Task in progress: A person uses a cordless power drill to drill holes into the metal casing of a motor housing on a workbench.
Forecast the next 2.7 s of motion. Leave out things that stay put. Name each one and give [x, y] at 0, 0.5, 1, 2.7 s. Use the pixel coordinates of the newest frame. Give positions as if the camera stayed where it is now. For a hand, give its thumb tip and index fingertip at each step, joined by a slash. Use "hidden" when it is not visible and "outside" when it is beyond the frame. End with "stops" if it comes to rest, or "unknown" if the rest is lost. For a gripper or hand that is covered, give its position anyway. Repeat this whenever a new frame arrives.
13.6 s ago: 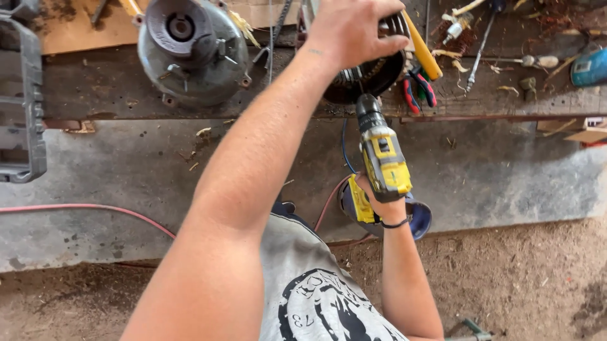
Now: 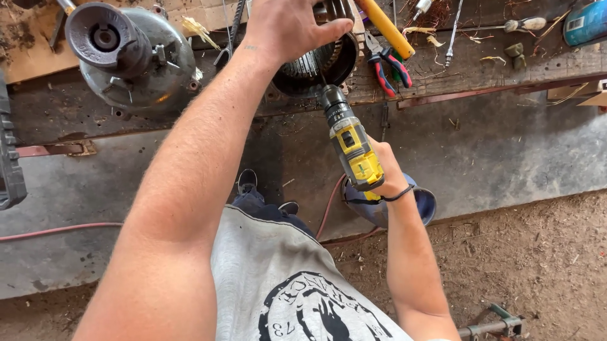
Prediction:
yellow and grey cordless drill: [352, 145] [349, 150] [351, 150] [346, 156]
right hand: [346, 166]/[349, 157] [357, 168]/[361, 156] [347, 167]/[346, 155] [330, 179]/[335, 169]

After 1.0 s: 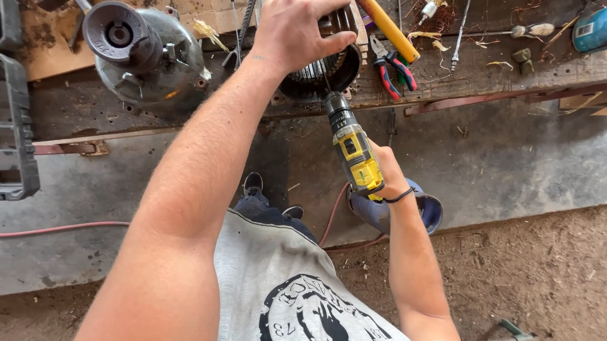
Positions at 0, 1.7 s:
right hand: [350, 167]/[350, 156] [333, 179]/[339, 169]

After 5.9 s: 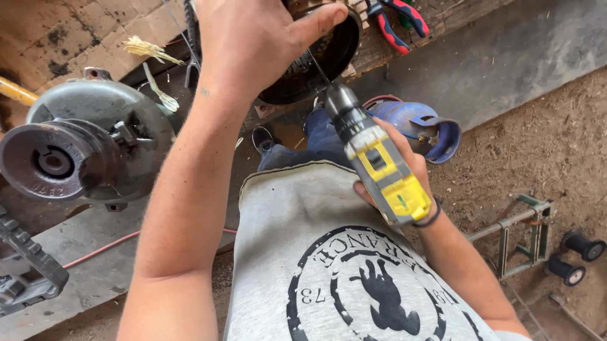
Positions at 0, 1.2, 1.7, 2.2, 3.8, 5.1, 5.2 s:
yellow and grey cordless drill: [379, 161] [378, 157] [393, 159] [370, 138] [380, 172] [371, 144] [370, 147]
right hand: [355, 183]/[381, 124] [358, 178]/[376, 114] [371, 180]/[390, 118] [354, 161]/[372, 98] [360, 189]/[382, 133] [365, 178]/[374, 104] [365, 166]/[373, 105]

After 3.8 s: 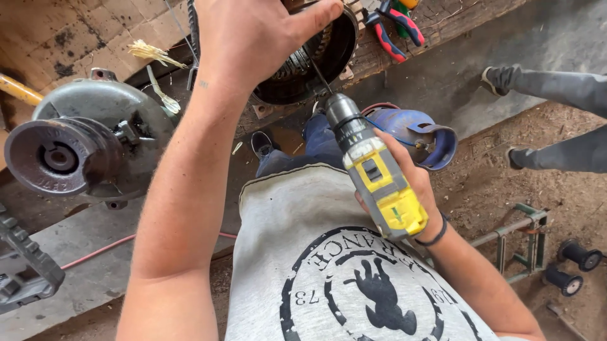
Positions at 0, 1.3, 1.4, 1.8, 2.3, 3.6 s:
yellow and grey cordless drill: [378, 173] [369, 145] [369, 149] [366, 144] [374, 150] [357, 149]
left hand: [336, 2]/[266, 22] outside outside outside outside [348, 34]/outside
right hand: [359, 191]/[381, 136] [364, 179]/[373, 107] [364, 168]/[372, 108] [360, 172]/[371, 104] [372, 162]/[375, 104] [351, 157]/[363, 112]

